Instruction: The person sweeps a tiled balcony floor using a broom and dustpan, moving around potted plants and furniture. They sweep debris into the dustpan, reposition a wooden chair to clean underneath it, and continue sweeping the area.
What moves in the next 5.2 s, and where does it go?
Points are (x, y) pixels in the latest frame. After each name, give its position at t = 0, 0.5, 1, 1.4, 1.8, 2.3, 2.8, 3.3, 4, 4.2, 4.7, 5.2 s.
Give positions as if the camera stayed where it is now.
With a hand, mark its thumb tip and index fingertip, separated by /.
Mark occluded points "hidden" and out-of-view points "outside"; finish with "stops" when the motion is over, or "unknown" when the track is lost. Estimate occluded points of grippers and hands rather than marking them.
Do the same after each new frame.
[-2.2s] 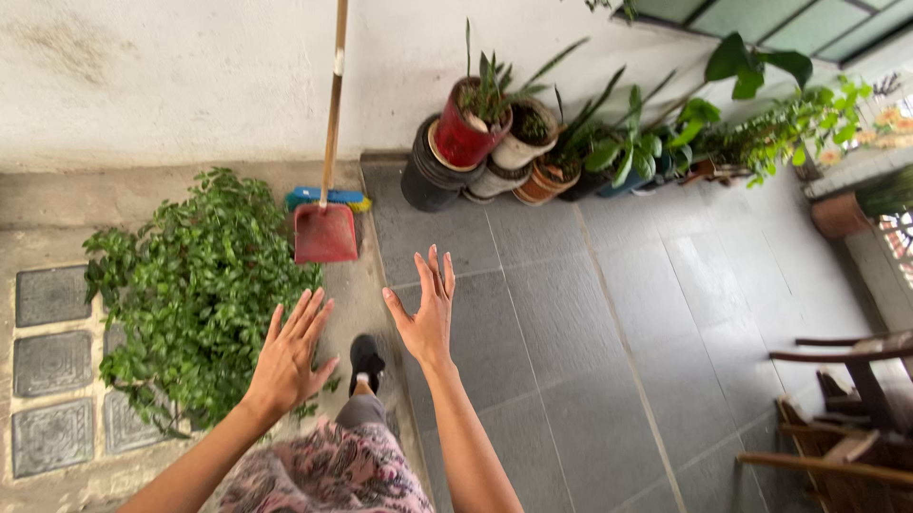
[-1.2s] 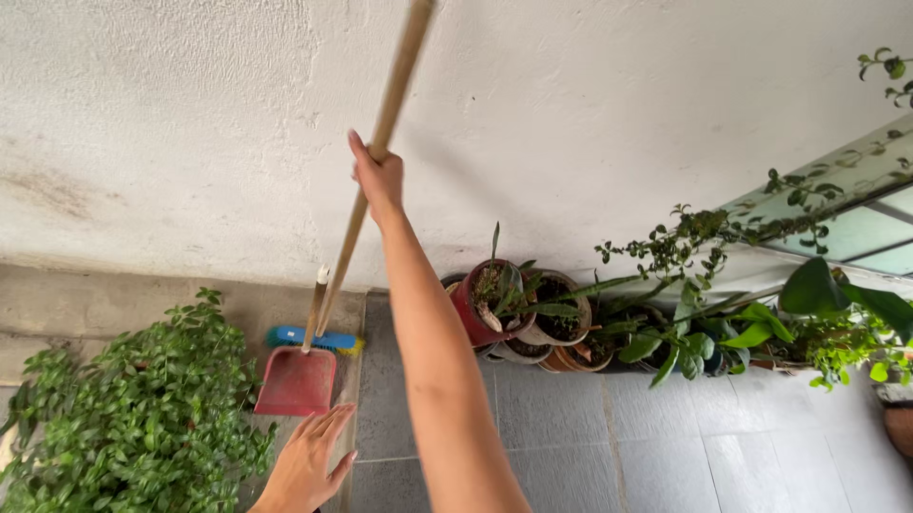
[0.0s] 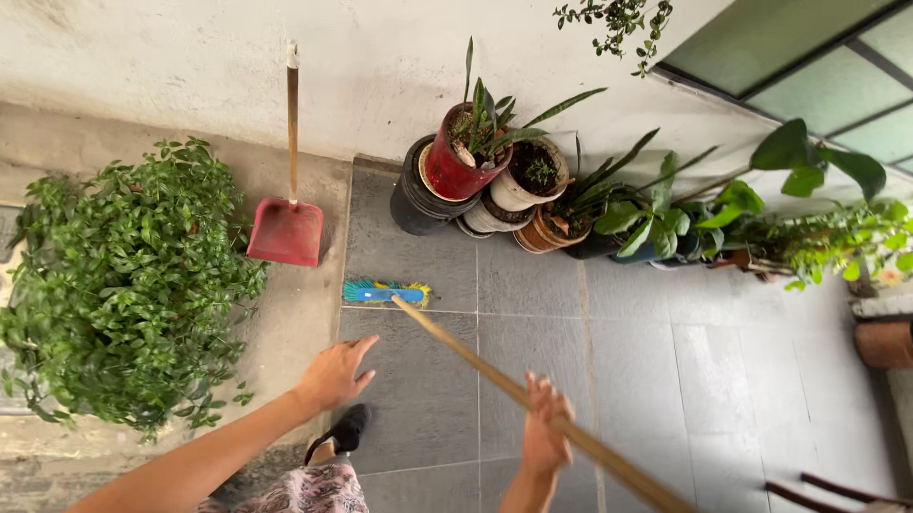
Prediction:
blue broom with wooden handle: (478, 363) (428, 367) (394, 285) (383, 243) (396, 265) (424, 377) (398, 285) (431, 382) (477, 345) (489, 373) (528, 372) (427, 385)
red long-handled dustpan: (287, 227) (287, 227) (287, 230) (280, 232) (289, 259) (313, 269) (278, 261) (315, 295) (329, 316) (333, 321) (283, 319) (283, 320)
left hand: (373, 372)/(376, 335) (316, 188)/(294, 147) (270, 102)/(286, 93) (251, 186)/(279, 177) (115, 249)/(104, 251) (137, 349)/(116, 371) (87, 384)/(65, 405) (167, 340)/(139, 354) (264, 347)/(252, 355) (297, 342)/(291, 356) (235, 343)/(228, 357) (282, 300)/(288, 306)
right hand: (543, 403)/(550, 403) (454, 401)/(456, 404) (423, 310)/(422, 293) (395, 243)/(393, 245) (409, 261)/(406, 254) (466, 433)/(462, 407) (413, 304)/(408, 293) (447, 413)/(445, 397) (497, 345)/(494, 348) (523, 401)/(522, 386) (538, 371)/(549, 364) (429, 392)/(431, 390)

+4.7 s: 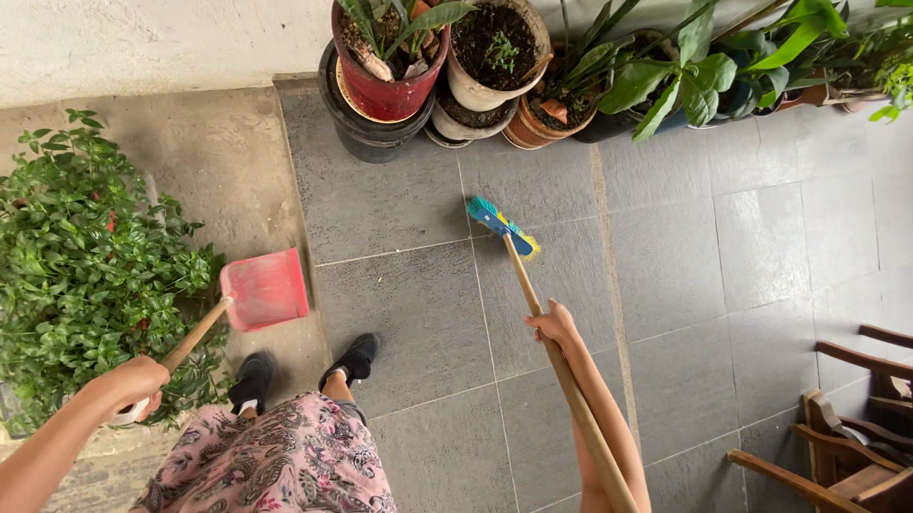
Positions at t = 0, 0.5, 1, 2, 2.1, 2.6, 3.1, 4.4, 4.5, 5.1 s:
blue broom with wooden handle: (531, 296) (401, 343) (266, 397) outside outside (321, 369) (383, 366) (440, 271) (481, 253) (574, 198)
red long-handled dustpan: (261, 291) (231, 300) (199, 302) (318, 251) (329, 251) (325, 228) (354, 216) (368, 186) (375, 180) (403, 185)
left hand: (165, 379)/(159, 399) (210, 309)/(219, 315) (244, 305)/(240, 314) (282, 242)/(276, 250) (297, 240)/(293, 247) (317, 205)/(303, 207) (311, 171)/(305, 174) (310, 185)/(311, 192) (309, 188)/(310, 197) (349, 199)/(356, 208)
right hand: (526, 320)/(541, 306) (399, 373)/(402, 370) (261, 434)/(276, 409) outside outside (313, 411)/(310, 426) (363, 436)/(370, 413) (450, 326)/(448, 303) (493, 327)/(490, 302) (583, 228)/(579, 218)

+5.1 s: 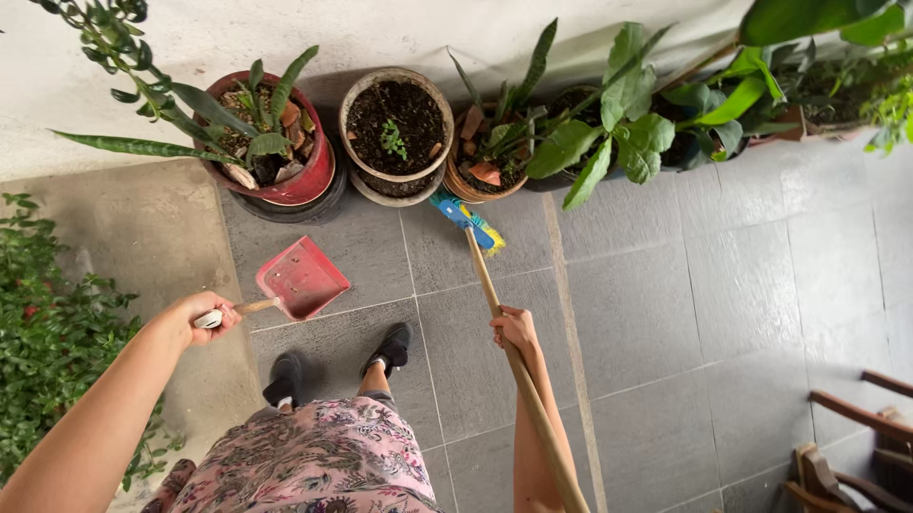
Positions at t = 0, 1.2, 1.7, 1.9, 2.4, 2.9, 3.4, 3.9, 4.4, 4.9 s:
blue broom with wooden handle: (488, 288) (398, 315) (441, 308) (391, 316) (367, 336) (357, 390) (535, 373) (569, 279) (564, 328) (546, 333)
red long-handled dustpan: (300, 281) (293, 293) (293, 291) (293, 287) (292, 287) (289, 294) (363, 285) (402, 271) (426, 267) (431, 285)
left hand: (235, 302)/(241, 312) (204, 341)/(203, 348) (235, 330)/(231, 333) (243, 319)/(241, 320) (238, 331)/(234, 335) (246, 341)/(243, 343) (345, 344)/(346, 348) (376, 345)/(375, 353) (418, 328)/(422, 335) (437, 320)/(437, 333)
right hand: (494, 322)/(494, 308) (402, 351)/(403, 342) (438, 344)/(440, 336) (393, 360)/(398, 345) (383, 389)/(383, 363) (385, 455)/(386, 425) (537, 426)/(542, 401) (570, 305)/(570, 293) (576, 380)/(572, 360) (564, 364)/(556, 354)

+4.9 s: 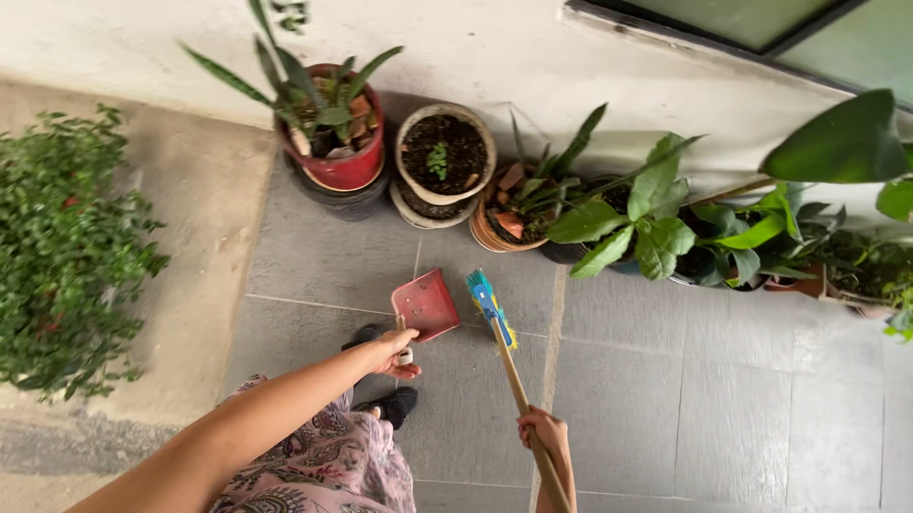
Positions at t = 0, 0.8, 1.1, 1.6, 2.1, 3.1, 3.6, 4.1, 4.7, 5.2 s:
blue broom with wooden handle: (514, 378) (578, 361) (585, 331) (614, 295) (620, 294) (491, 379) (388, 296) (440, 233) (455, 323) (449, 323)
left hand: (417, 331)/(412, 344) (309, 281)/(313, 288) (353, 268)/(358, 272) (304, 230)/(311, 237) (298, 216)/(300, 221) (328, 313)/(337, 285) (409, 278)/(395, 297) (430, 207)/(409, 220) (428, 311)/(434, 311) (443, 295)/(431, 299)
right hand: (521, 413)/(518, 402) (549, 359)/(548, 336) (545, 292)/(539, 332) (594, 256)/(572, 291) (596, 257)/(576, 291) (579, 432)/(558, 471) (427, 382)/(422, 383) (498, 240)/(497, 284) (608, 379)/(583, 421) (577, 409)/(553, 449)

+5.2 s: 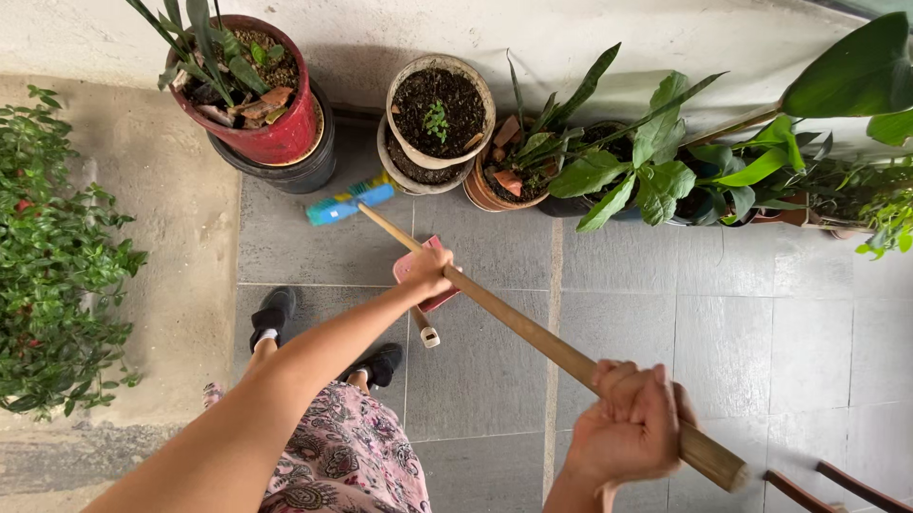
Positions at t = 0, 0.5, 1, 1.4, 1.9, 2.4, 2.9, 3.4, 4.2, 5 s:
blue broom with wooden handle: (485, 299) (473, 336) (447, 321) (468, 317) (345, 349) (277, 358) (76, 284) (34, 247) outside (233, 154)
red long-handled dustpan: (425, 276) (422, 274) (323, 307) (278, 296) (290, 283) (264, 281) (146, 212) (124, 159) (152, 187) (177, 231)
left hand: (461, 267)/(449, 272) (438, 354)/(429, 357) (288, 367)/(281, 369) (256, 330)/(247, 328) (272, 322)/(263, 317) (197, 323)/(201, 313) (49, 268)/(31, 273) (6, 223)/outside (15, 260)/outside (79, 311)/(60, 321)
right hand: (659, 383)/(639, 425) (567, 370)/(543, 322) (476, 383)/(470, 372) (467, 352)/(468, 350) (360, 414)/(365, 379) (317, 456)/(325, 398) (122, 370)/(141, 312) (73, 331)/(99, 270) (20, 279)/(46, 224) (244, 184)/(253, 164)

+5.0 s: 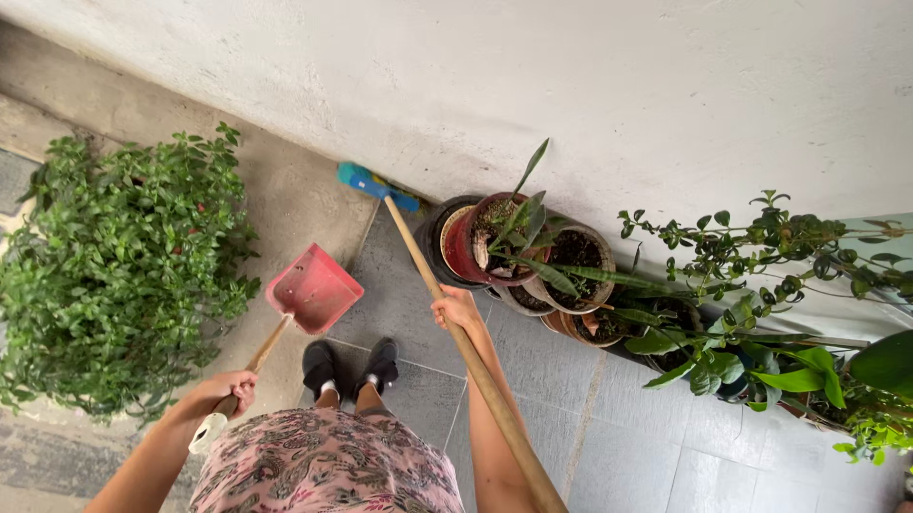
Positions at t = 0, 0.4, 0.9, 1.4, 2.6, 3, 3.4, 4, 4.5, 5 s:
blue broom with wooden handle: (428, 275) (422, 315) (411, 454) (518, 495) outside outside (608, 494) (591, 486) (476, 430) (544, 484)
red long-handled dustpan: (312, 291) (313, 295) (292, 335) (351, 339) (389, 370) (486, 405) (536, 398) (489, 399) (379, 441) (406, 410)
left hand: (267, 373)/(253, 380) (246, 383)/(235, 390) (216, 406)/(203, 411) (288, 365)/(280, 371) (355, 389)/(344, 401) (462, 424)/(463, 417) (497, 424)/(491, 425) (442, 436)/(435, 441) (334, 511)/outside (361, 476)/(357, 484)
right hand: (434, 305)/(436, 284) (426, 347)/(425, 320) outside/(420, 481) outside outside outside outside outside/(598, 512) (488, 460)/(475, 434) outside/(549, 495)

